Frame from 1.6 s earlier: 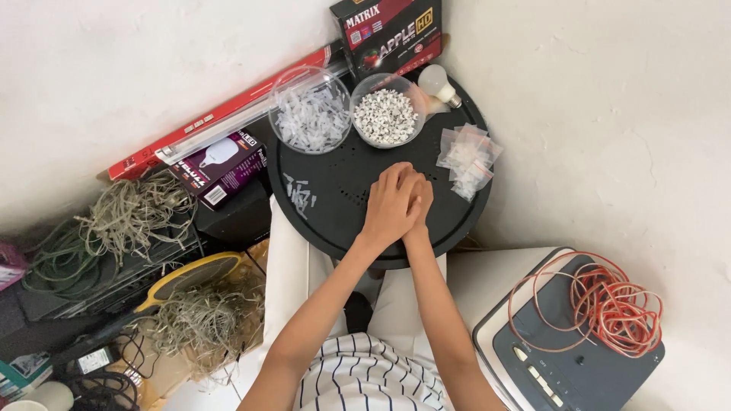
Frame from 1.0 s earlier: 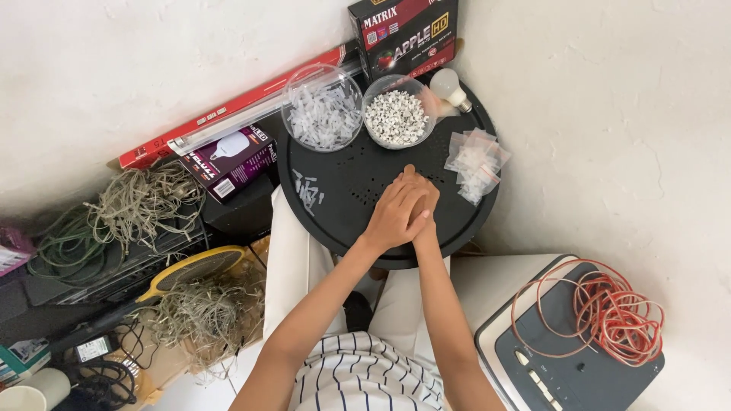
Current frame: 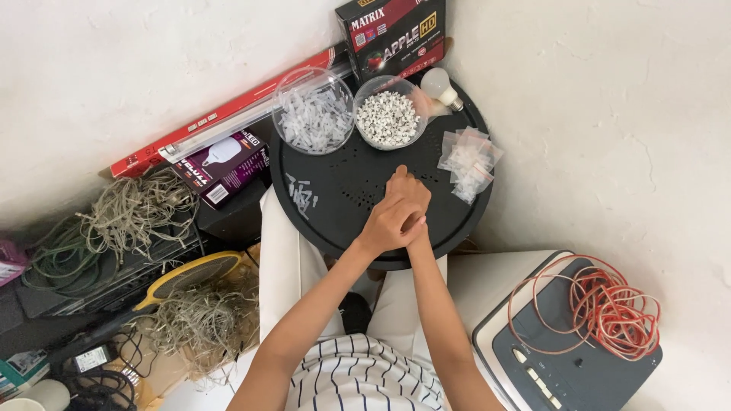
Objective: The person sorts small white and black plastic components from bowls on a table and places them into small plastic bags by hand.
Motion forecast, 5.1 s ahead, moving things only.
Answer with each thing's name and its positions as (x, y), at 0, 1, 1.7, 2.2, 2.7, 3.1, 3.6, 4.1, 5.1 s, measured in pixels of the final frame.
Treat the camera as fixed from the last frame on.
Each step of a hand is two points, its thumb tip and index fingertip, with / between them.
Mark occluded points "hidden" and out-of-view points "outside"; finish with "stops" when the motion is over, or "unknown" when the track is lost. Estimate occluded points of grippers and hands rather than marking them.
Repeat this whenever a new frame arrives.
small translucent plastic plug: hidden hidden (308, 186) (384, 177) stops
left hand: (424, 219)/(421, 209) (271, 191)/(281, 187) (275, 186)/(286, 183) (375, 184)/(380, 179) (380, 187)/(383, 183) (379, 187)/(382, 179) (377, 189)/(385, 179) (378, 194)/(385, 180) (377, 188)/(382, 185)
right hand: (400, 176)/(405, 184) (306, 201)/(294, 187) (311, 185)/(311, 184) (390, 178)/(389, 177) (394, 180)/(396, 172) (396, 177)/(393, 172) (397, 178)/(392, 168) (393, 183)/(390, 179) (396, 181)/(390, 183)

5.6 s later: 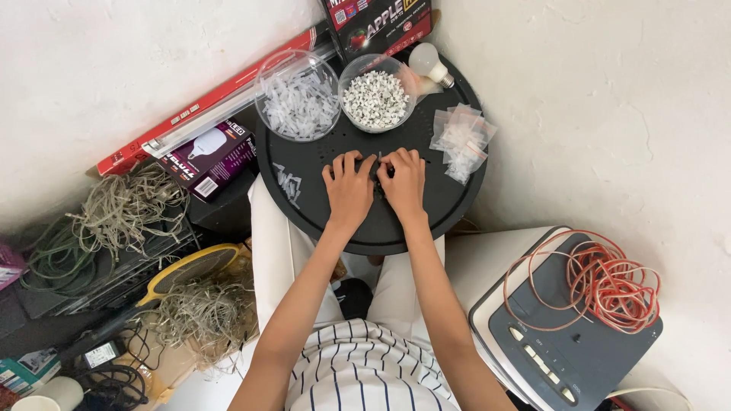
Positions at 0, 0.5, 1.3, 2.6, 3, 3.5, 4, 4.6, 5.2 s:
small translucent plastic plug: hidden (371, 158) (352, 157) (367, 158) (369, 160) (375, 162) hidden hidden hidden
left hand: (365, 171)/(372, 167) (361, 168)/(369, 159) (250, 185)/(249, 177) (365, 174)/(366, 163) (368, 175)/(366, 165) (372, 161)/(368, 166) (357, 162)/(355, 161) (279, 163)/(280, 162) (372, 166)/(375, 164)
right hand: (383, 161)/(382, 166) (389, 155)/(382, 156) (288, 183)/(285, 179) (391, 161)/(398, 162) (389, 161)/(396, 162) (389, 160)/(392, 162) (394, 157)/(397, 154) (296, 188)/(296, 183) (382, 166)/(386, 160)

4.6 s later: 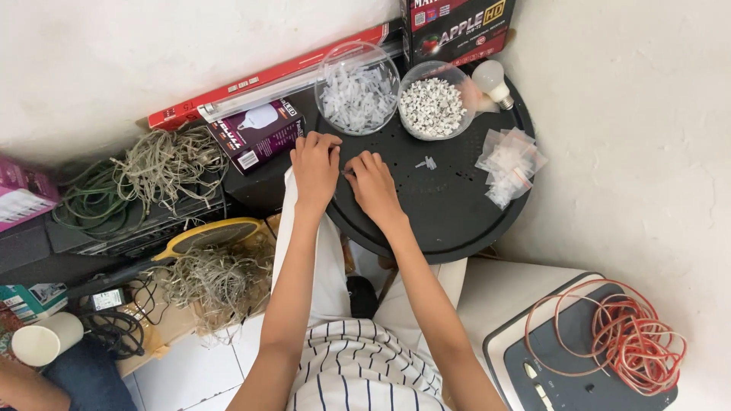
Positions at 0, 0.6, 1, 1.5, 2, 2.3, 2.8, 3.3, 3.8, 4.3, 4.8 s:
small translucent plastic plug: hidden hidden hidden hidden hidden hidden hidden hidden (355, 170) (384, 163) (435, 168)
left hand: (337, 149)/(339, 147) (426, 172)/(430, 171) (392, 155)/(394, 136) (276, 145)/(292, 126) (288, 139)/(309, 129) (292, 140)/(314, 132) (315, 137)/(331, 135) (325, 135)/(342, 137) (326, 135)/(343, 138) (366, 143)/(374, 145) (356, 141)/(374, 145)
right hand: (347, 176)/(348, 172) (437, 174)/(442, 169) (435, 172)/(434, 166) (331, 186)/(315, 146) (326, 161)/(329, 159) (348, 169)/(345, 162) (360, 177)/(357, 166) (361, 178)/(359, 166) (360, 171)/(354, 167) (390, 163)/(385, 160) (438, 167)/(441, 167)

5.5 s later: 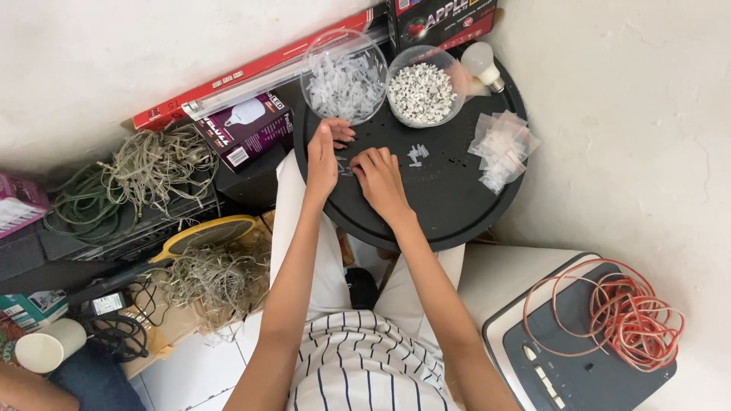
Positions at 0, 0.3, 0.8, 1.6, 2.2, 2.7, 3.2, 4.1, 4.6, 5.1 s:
small clear zip bag: hidden hidden hidden (485, 84) (490, 78) (430, 136) (416, 149) (416, 132) (432, 132) (436, 134)
left hand: (321, 124)/(350, 125) (320, 124)/(350, 126) (332, 126)/(357, 132) (469, 109)/(469, 90) (470, 107)/(477, 92) (422, 135)/(420, 117) (413, 139)/(413, 139) (413, 128)/(409, 128) (434, 127)/(425, 143) (439, 134)/(433, 132)
right hand: (353, 167)/(351, 165) (354, 166)/(351, 159) (408, 151)/(408, 150) (476, 81)/(476, 78) (505, 72)/(498, 74) (450, 134)/(447, 135) (433, 140)/(428, 139) (429, 143)/(438, 154) stops

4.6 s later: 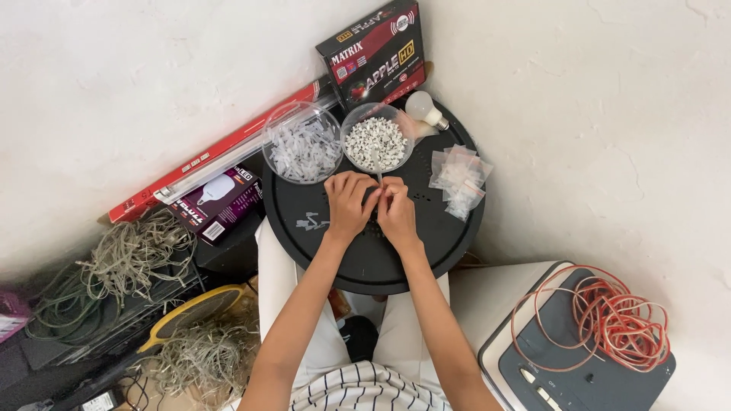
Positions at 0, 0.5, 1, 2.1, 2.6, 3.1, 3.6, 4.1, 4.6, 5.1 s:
small clear zip bag: (379, 180) (384, 180) (385, 184) (383, 178) (383, 193) (376, 179) (377, 178) (367, 175) (363, 175) (355, 174)
left hand: (378, 177)/(374, 191) (385, 182)/(380, 180) (379, 176)/(377, 185) (376, 178)/(375, 174) (385, 183)/(383, 187) (387, 182)/(378, 185) (382, 183)/(376, 187) (377, 181)/(375, 187) (378, 181)/(375, 191) (373, 177)/(367, 193)
right hand: (382, 186)/(388, 197) (386, 185)/(390, 195) (385, 188)/(389, 193) (382, 186)/(381, 184) (390, 185)/(388, 186) (383, 183)/(380, 185) (382, 186)/(381, 191) (385, 182)/(383, 187) (386, 183)/(379, 187) (375, 188)/(370, 184)

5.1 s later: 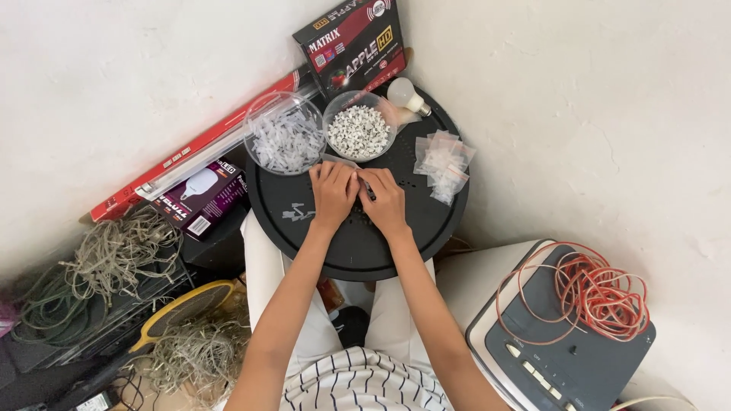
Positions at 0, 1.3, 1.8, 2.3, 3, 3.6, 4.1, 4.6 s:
small clear zip bag: (340, 162) (352, 163) (359, 159) (354, 172) (311, 168) (323, 175) (351, 191) (353, 191)
left hand: (358, 164)/(353, 181) (325, 156)/(325, 150) (322, 156)/(326, 152) (368, 176)/(359, 155) (288, 157)/(306, 146) (311, 160)/(325, 149) (359, 175)/(375, 179) (363, 178)/(376, 177)
right hand: (361, 176)/(356, 172) (367, 172)/(365, 173) (377, 168)/(370, 169) (368, 173)/(359, 171) (375, 181)/(373, 180) (379, 173)/(376, 172) stops

